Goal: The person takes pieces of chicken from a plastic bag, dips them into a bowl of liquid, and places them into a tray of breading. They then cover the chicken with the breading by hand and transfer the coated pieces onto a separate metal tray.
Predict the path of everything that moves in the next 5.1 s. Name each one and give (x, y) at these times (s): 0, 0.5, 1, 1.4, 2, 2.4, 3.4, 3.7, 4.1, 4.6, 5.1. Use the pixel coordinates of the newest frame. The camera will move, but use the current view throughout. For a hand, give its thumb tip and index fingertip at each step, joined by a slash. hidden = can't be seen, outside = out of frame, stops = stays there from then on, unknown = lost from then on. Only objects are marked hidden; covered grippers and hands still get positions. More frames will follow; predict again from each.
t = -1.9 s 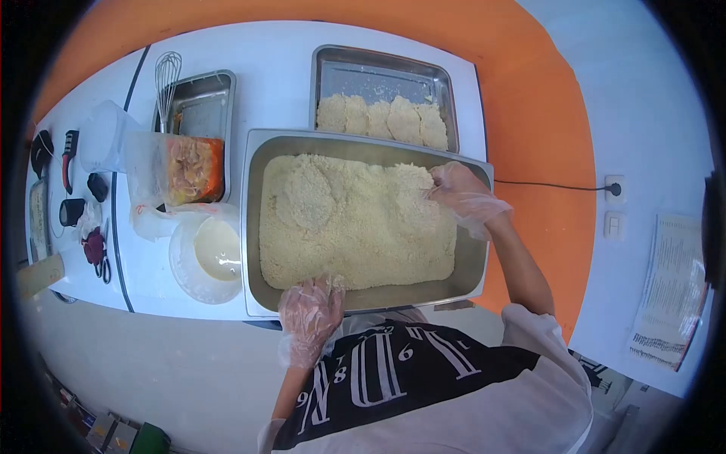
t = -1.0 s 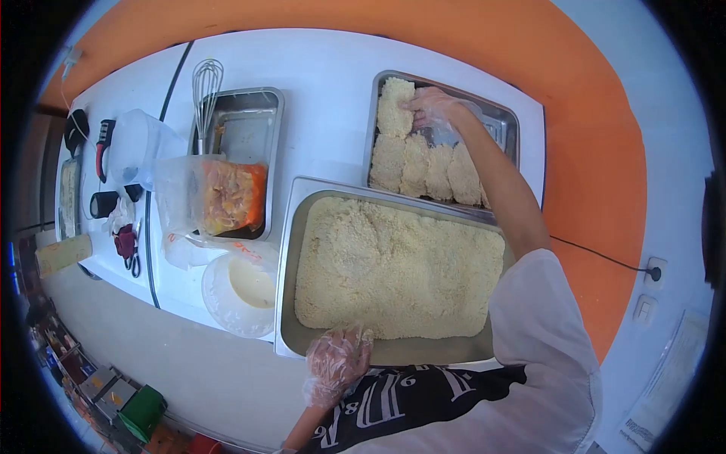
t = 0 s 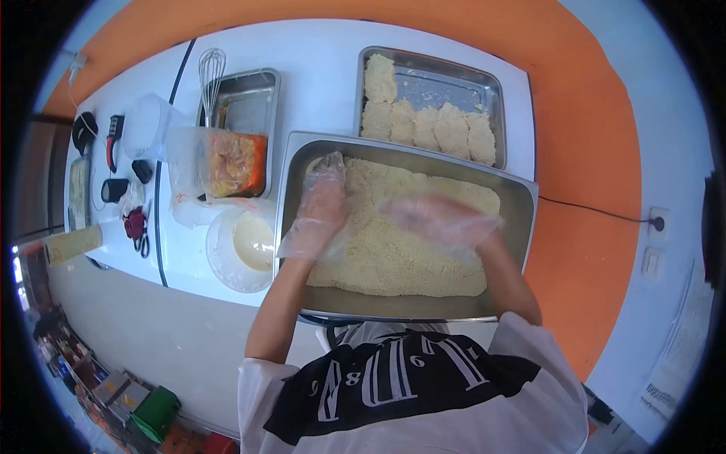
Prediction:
breaded chicken fillet: (346, 194) (345, 192) (346, 195) (348, 201) (432, 73) (404, 84) stops
breaded chicken fillet: hidden hidden hidden hidden hidden hidden hidden hidden (386, 189) (381, 198) (449, 89)
left hand: (347, 193)/(338, 161) (331, 191)/(325, 173) (325, 198)/(325, 170) (321, 215)/(326, 178) (347, 283)/(343, 270) (344, 280)/(339, 267) (352, 182)/(335, 158) (352, 179)/(344, 163) (366, 198)/(372, 173) (364, 197)/(358, 150) (353, 277)/(343, 264)
right hand: (392, 224)/(385, 210) (381, 204)/(384, 178) (356, 206)/(362, 187) (360, 212)/(363, 195) (438, 76)/(440, 61) (405, 82)/(418, 68) (456, 193)/(450, 184) (450, 230)/(447, 218) (404, 212)/(406, 159) (397, 211)/(385, 181) (455, 94)/(452, 86)

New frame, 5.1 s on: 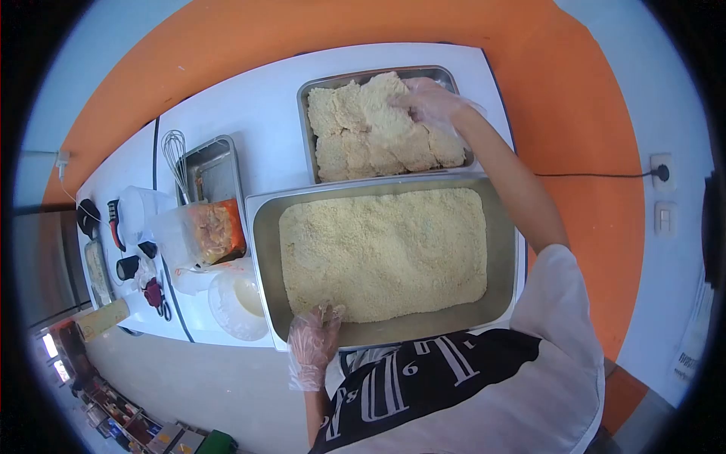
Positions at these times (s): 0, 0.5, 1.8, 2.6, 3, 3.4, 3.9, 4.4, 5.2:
breaded chicken fillet: hidden hidden (318, 234) (411, 258) (411, 92) (402, 101) stops
left hand: (337, 312)/(326, 302) (326, 307)/(317, 297) (313, 249)/(310, 223) (331, 320)/(317, 298) (321, 311)/(316, 305) (320, 309)/(314, 299) (300, 258)/(291, 227) (305, 251)/(302, 250) (345, 274)/(322, 232)
right hand: (388, 109)/(388, 98) (373, 96)/(382, 98) (372, 260)/(368, 222) (417, 269)/(419, 249) (408, 88)/(406, 86) (406, 98)/(417, 94) (395, 93)/(396, 85) (429, 263)/(427, 252) (375, 283)/(375, 253)

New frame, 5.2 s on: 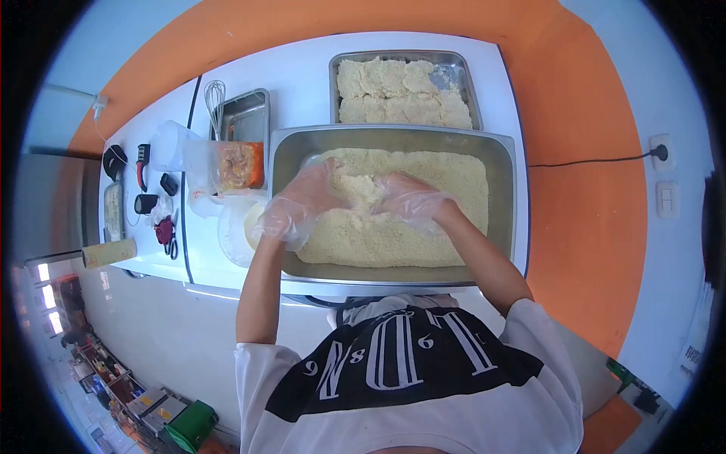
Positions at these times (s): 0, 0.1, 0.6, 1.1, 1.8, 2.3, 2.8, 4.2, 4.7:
breaded chicken fillet: (360, 191) (376, 202) (413, 183) (449, 75) stops
left hand: (348, 198)/(334, 162) (333, 216)/(322, 180) (333, 257)/(327, 233) (323, 240)/(314, 225) (347, 229)/(323, 185) (359, 219)/(335, 194) (349, 186)/(341, 190) (339, 202)/(324, 192) (362, 198)/(340, 198)
right hand: (375, 212)/(379, 190) (396, 213)/(404, 204) (423, 185)/(426, 164) (442, 71)/(452, 65) (436, 84)/(438, 91) (429, 234)/(448, 213) (356, 202)/(360, 196) (433, 192)/(445, 187) (355, 208)/(352, 217)

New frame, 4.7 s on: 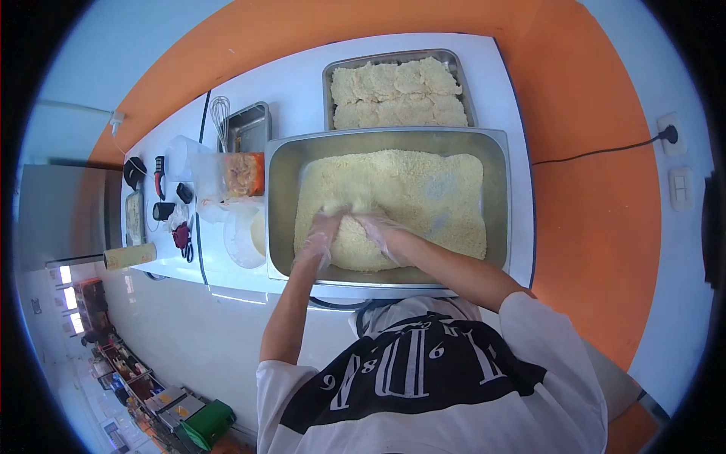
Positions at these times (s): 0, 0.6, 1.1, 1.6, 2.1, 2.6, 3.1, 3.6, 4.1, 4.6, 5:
left hand: (352, 201)/(336, 202) (375, 182)/(356, 153) (414, 224)/(409, 215) (375, 223)/(367, 210) (309, 184)/(308, 187) (398, 199)/(400, 173) (360, 227)/(354, 218) (409, 198)/(401, 213) (392, 213)/(379, 175) (396, 232)/(399, 190) (381, 257)/(379, 204)
right hand: (347, 211)/(348, 221) (441, 173)/(449, 169) (443, 233)/(453, 220) (371, 242)/(380, 242) (354, 191)/(365, 201) (453, 206)/(458, 178) (356, 255)/(371, 249) (431, 199)/(433, 197) (445, 195)/(447, 190) (465, 200)/(460, 187) (435, 201)/(433, 178)

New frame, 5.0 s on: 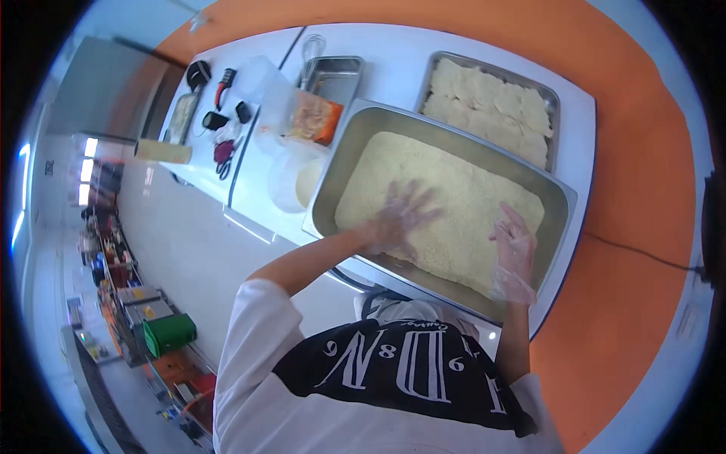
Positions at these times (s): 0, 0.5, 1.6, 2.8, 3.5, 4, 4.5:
raw orange marinated chicken piece: hidden hidden hidden (282, 109) (284, 114) (270, 103) (246, 89)
left hand: (418, 255)/(438, 204) (515, 214)/(520, 199) (400, 169)/(441, 176) (279, 108)/(281, 99) (271, 101)/(279, 109) (261, 101)/(267, 85) (248, 98)/(261, 83)
right hand: (494, 227)/(501, 205) (520, 210)/(513, 198) (437, 205)/(456, 195) (297, 111)/(299, 108) (293, 112)/(300, 108) (275, 101)/(282, 100) (239, 77)/(250, 86)

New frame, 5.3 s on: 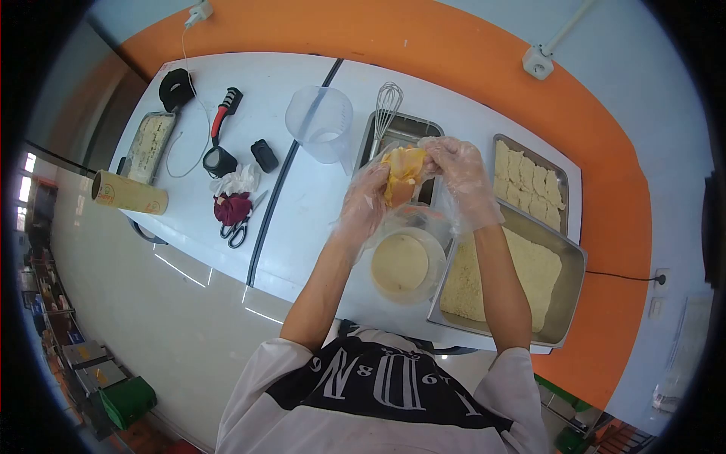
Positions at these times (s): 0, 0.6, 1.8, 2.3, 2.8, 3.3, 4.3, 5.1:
raw orange marinated chicken piece: (403, 174) (388, 184) (392, 224) (388, 220) (352, 226) (363, 229) (416, 248) (427, 259)
left hand: (386, 162)/(400, 155) (362, 170)/(376, 174) (384, 211)/(392, 203) (390, 223)/(387, 206) (349, 237)/(348, 215) (364, 244)/(365, 220) (387, 238)/(393, 224) (430, 267)/(424, 251)
right hand: (425, 143)/(418, 149) (395, 175)/(396, 168) (404, 223)/(406, 204) (422, 223)/(416, 211) (369, 233)/(367, 224) (397, 216)/(398, 203) (445, 248)/(447, 238) (445, 263)/(446, 251)

